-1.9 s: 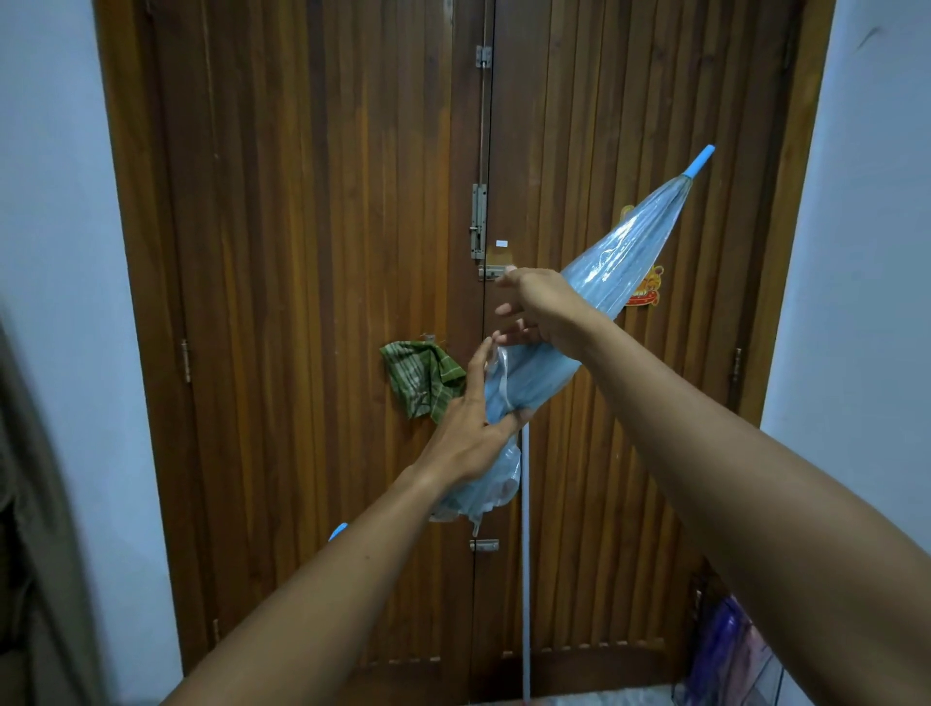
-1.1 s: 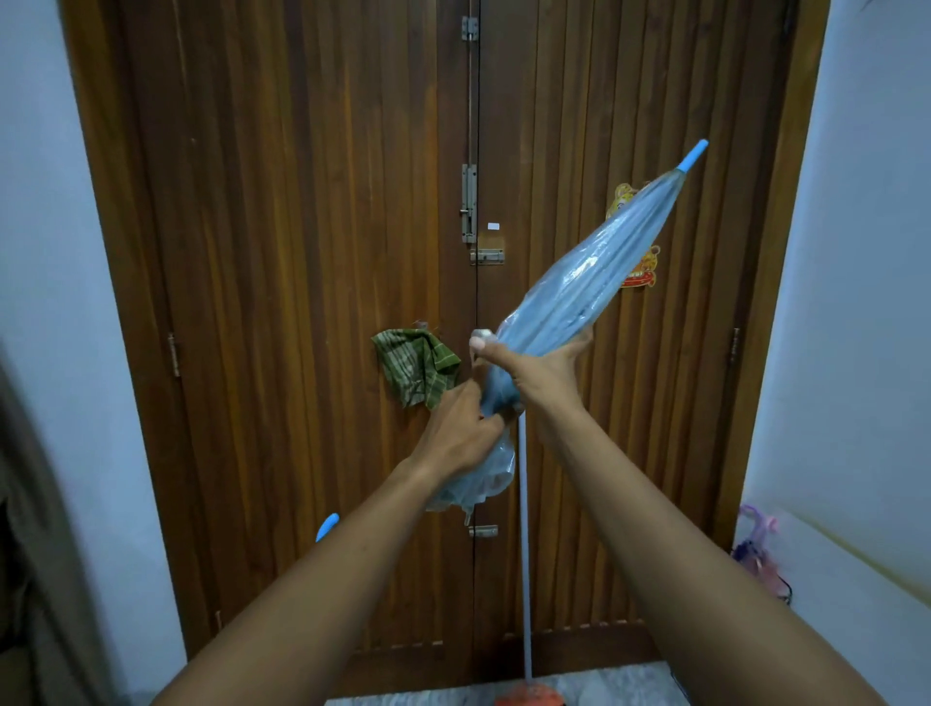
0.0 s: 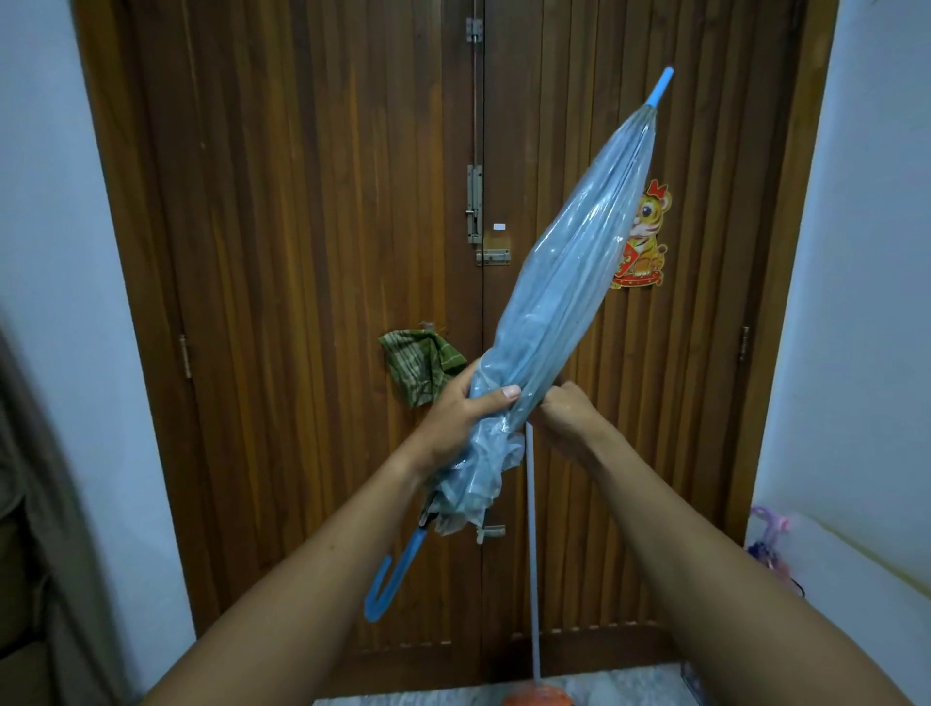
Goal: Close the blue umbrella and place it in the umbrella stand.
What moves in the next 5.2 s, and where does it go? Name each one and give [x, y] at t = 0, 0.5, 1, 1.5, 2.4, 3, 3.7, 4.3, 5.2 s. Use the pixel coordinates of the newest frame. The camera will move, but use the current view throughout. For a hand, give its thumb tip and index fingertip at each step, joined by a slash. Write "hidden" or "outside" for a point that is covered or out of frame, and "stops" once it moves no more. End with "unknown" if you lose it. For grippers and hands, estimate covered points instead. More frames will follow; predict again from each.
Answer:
light blue umbrella: [521, 357] [473, 368] [511, 368] [483, 374] [486, 355] [513, 357] [505, 351] [526, 373] [515, 367]
left hand: [516, 391]/[522, 364] [478, 394]/[452, 357] [506, 400]/[512, 364] [523, 399]/[530, 379] [495, 397]/[476, 366] [536, 401]/[532, 401] [510, 380]/[504, 356] [545, 396]/[533, 362] [536, 403]/[500, 363]
right hand: [503, 390]/[498, 379] [498, 408]/[497, 418] [496, 364]/[489, 365] [520, 372]/[513, 362] [508, 374]/[498, 364] [546, 362]/[542, 357] [519, 365]/[525, 362] [537, 368]/[538, 366] [538, 365]/[559, 328]

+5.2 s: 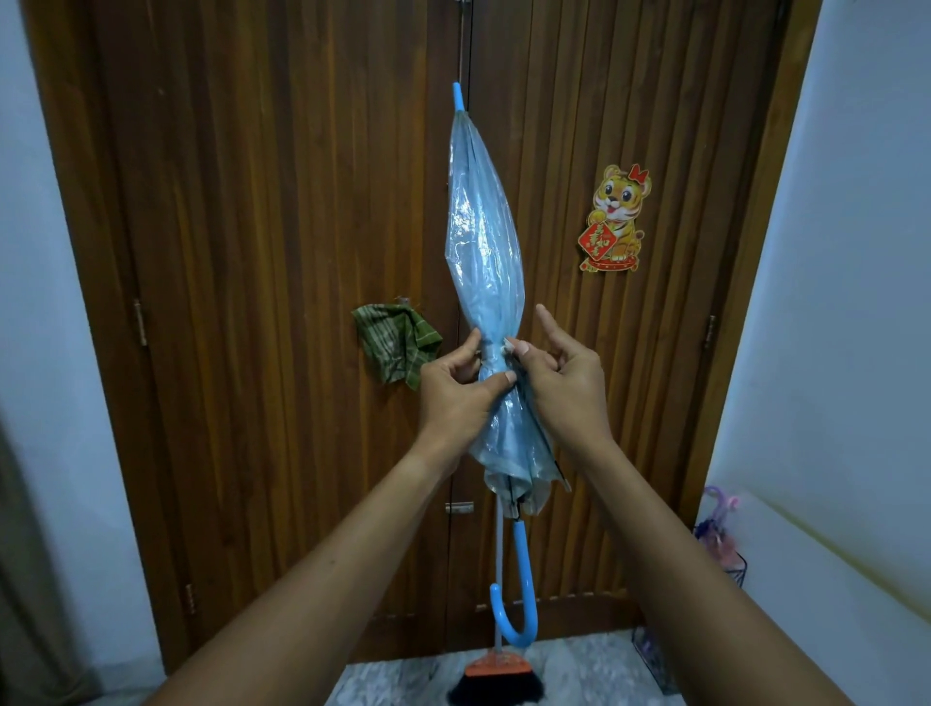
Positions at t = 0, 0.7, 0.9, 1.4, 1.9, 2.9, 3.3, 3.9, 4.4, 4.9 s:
light blue umbrella: [496, 342] [488, 333] [481, 328] [444, 331] [468, 394] [700, 416] [706, 399] [718, 432] [695, 518] [685, 550]
left hand: [516, 379]/[480, 338] [496, 384]/[478, 330] [485, 385]/[474, 329] [452, 380]/[449, 329] [487, 398]/[499, 401] [689, 399]/[696, 397] [710, 384]/[716, 380] [719, 424]/[720, 427] [694, 505]/[690, 511] [683, 537]/[677, 537]
right hand: [520, 341]/[541, 305] [495, 347]/[558, 304] [485, 354]/[492, 339] [448, 351]/[462, 335] [494, 382]/[500, 374] [697, 413]/[704, 403] [717, 400]/[722, 390] [726, 435]/[730, 431] [699, 515]/[701, 516] [689, 545]/[693, 542]

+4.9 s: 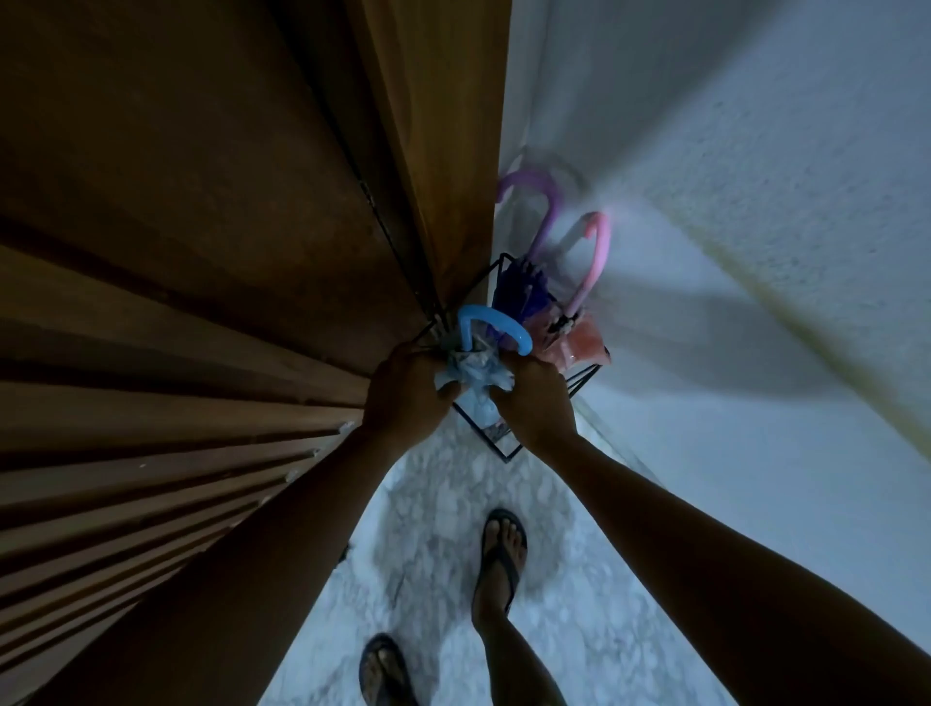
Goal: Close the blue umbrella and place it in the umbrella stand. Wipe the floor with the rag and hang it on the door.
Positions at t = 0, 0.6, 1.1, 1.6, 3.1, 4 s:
light blue umbrella: [477, 383] [446, 413] [379, 642] stops
left hand: [465, 385]/[453, 371] [402, 456]/[408, 417] unknown
right hand: [484, 387]/[491, 359] [437, 453]/[452, 407] unknown

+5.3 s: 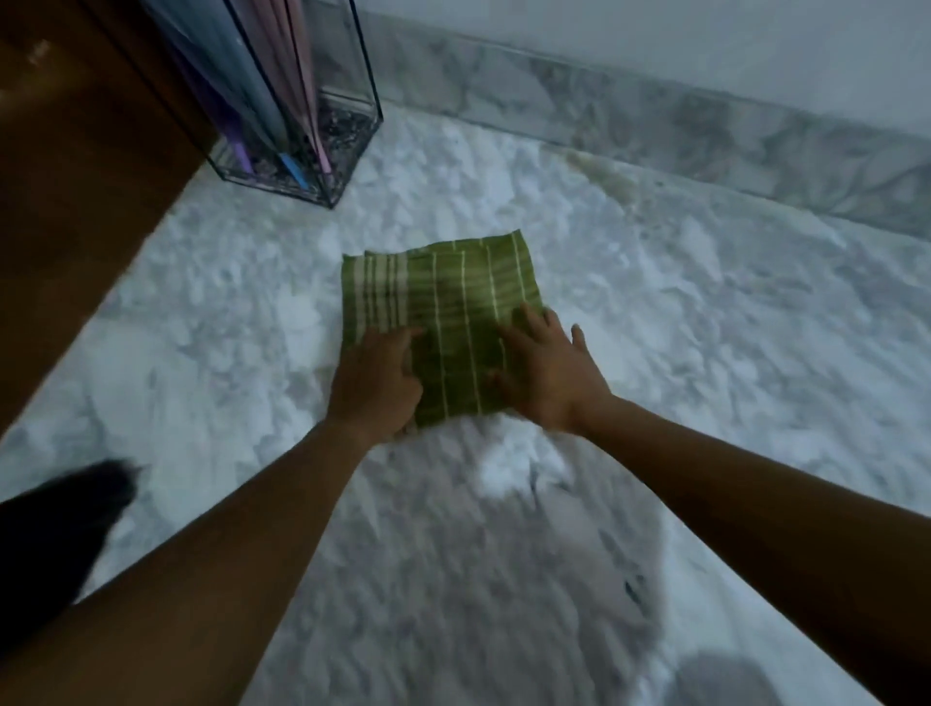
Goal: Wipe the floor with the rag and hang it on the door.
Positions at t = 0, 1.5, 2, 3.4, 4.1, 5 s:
green striped rag: [444, 328] [891, 412] outside outside outside outside
left hand: [408, 374]/[423, 332] [880, 412]/[885, 365] outside outside/[923, 297] [914, 289]/[887, 254] outside
right hand: [486, 374]/[491, 322] [909, 425]/outside outside outside outside outside

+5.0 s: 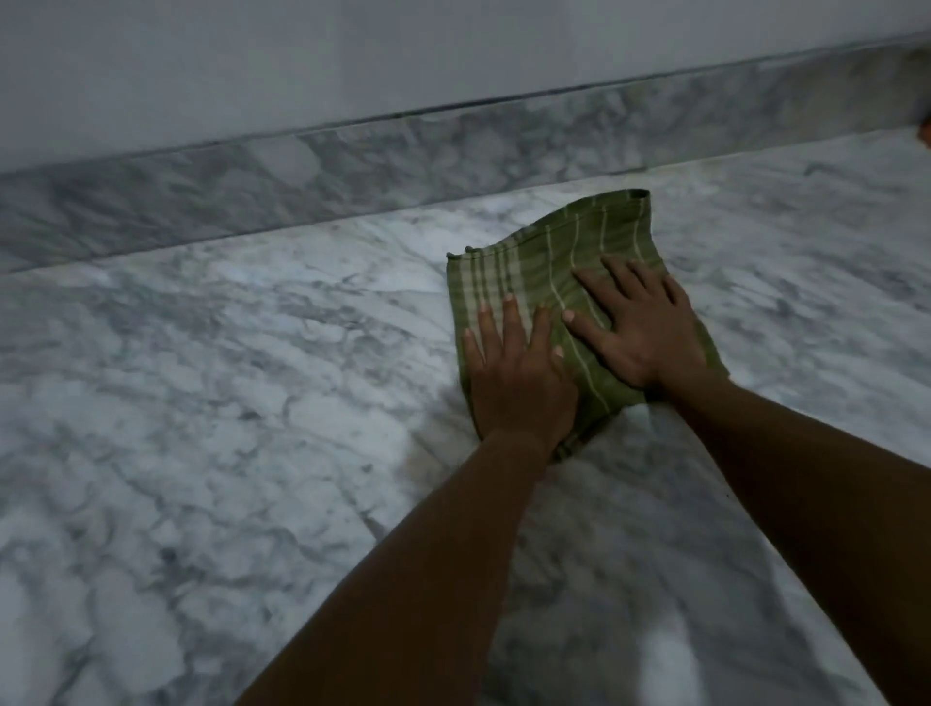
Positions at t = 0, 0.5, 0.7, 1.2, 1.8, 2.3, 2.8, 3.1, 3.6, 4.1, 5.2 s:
green striped rag: [570, 313] [620, 432] [498, 515] outside outside outside outside outside outside outside outside
left hand: [553, 358]/[539, 317] [583, 476]/[580, 419] [468, 562]/[469, 491] outside outside outside outside outside outside outside outside
right hand: [569, 312]/[580, 268] [616, 445]/[637, 383] [496, 537]/[521, 456] outside outside outside outside outside outside outside outside

